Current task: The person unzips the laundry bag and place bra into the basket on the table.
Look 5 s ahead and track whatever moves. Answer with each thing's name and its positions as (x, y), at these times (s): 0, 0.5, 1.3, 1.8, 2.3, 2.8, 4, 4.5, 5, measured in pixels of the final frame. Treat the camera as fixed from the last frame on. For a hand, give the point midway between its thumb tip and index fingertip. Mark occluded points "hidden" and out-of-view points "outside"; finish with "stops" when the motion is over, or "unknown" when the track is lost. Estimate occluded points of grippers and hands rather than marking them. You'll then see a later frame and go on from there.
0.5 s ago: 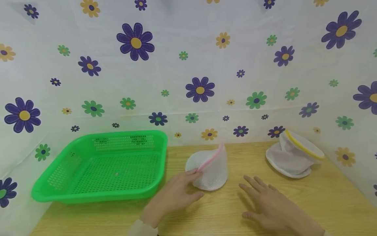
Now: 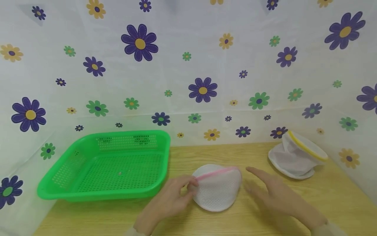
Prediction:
white mesh laundry bag with pink trim: (216, 187) (215, 186) (212, 187) (212, 187) (211, 188) (211, 188) (207, 184) stops
left hand: (190, 184) (192, 179) (213, 182) (212, 180) (211, 181) (210, 181) (212, 191) (211, 195) (210, 197)
right hand: (237, 174) (223, 172) (218, 176) (226, 182) (222, 195) (226, 193) (225, 199) (225, 198) (225, 195)

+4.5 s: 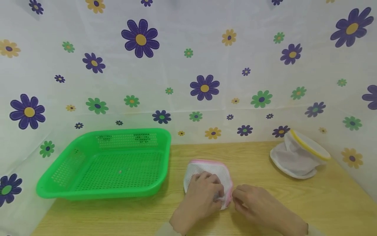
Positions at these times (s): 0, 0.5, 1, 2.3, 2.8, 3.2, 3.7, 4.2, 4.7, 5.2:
white mesh laundry bag with pink trim: (209, 184) (209, 184) (209, 183) (217, 175) (218, 174) (219, 175) (221, 176) (222, 178) stops
left hand: (213, 194) (212, 196) (211, 195) (209, 188) (211, 190) (208, 192) (204, 192) (201, 189) (211, 190) (210, 191)
right hand: (227, 197) (227, 195) (227, 193) (222, 188) (220, 190) (221, 192) (224, 193) (226, 194) (226, 197) (225, 193)

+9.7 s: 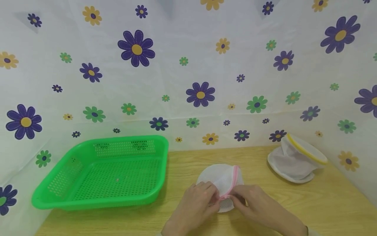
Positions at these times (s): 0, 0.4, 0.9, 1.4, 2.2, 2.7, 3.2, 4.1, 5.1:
right hand: (221, 195) (225, 194) (226, 193) (227, 190) (224, 191) (226, 191) (231, 190) (236, 186) (237, 186)

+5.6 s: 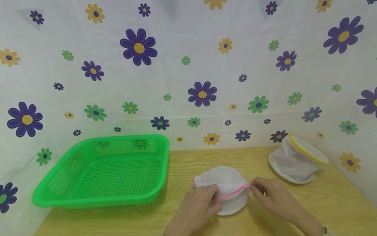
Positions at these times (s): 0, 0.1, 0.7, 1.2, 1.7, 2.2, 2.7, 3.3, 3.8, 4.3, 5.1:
left hand: (208, 197) (208, 197) (209, 197) (209, 196) (208, 195) (207, 194) (207, 195) (207, 195) (216, 195) (206, 187) (203, 179)
right hand: (240, 184) (241, 184) (242, 183) (244, 182) (245, 183) (246, 184) (244, 185) (242, 187) (238, 174) (231, 176) (227, 174)

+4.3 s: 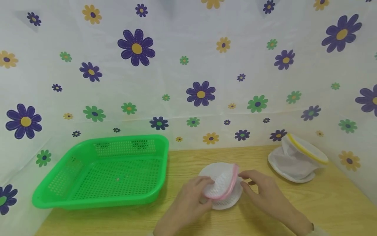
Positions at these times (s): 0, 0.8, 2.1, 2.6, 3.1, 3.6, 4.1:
white mesh laundry bag with pink trim: (221, 185) (222, 185) (219, 184) (219, 183) (219, 183) (215, 183) (214, 183)
dusty pink bra: hidden (218, 191) (222, 181) (219, 181) (218, 181) (221, 181) (225, 177)
left hand: (205, 187) (202, 179) (190, 186) (198, 190) stops
right hand: (231, 175) (226, 173) (217, 187) (219, 189) (219, 185) (220, 181) (220, 174)

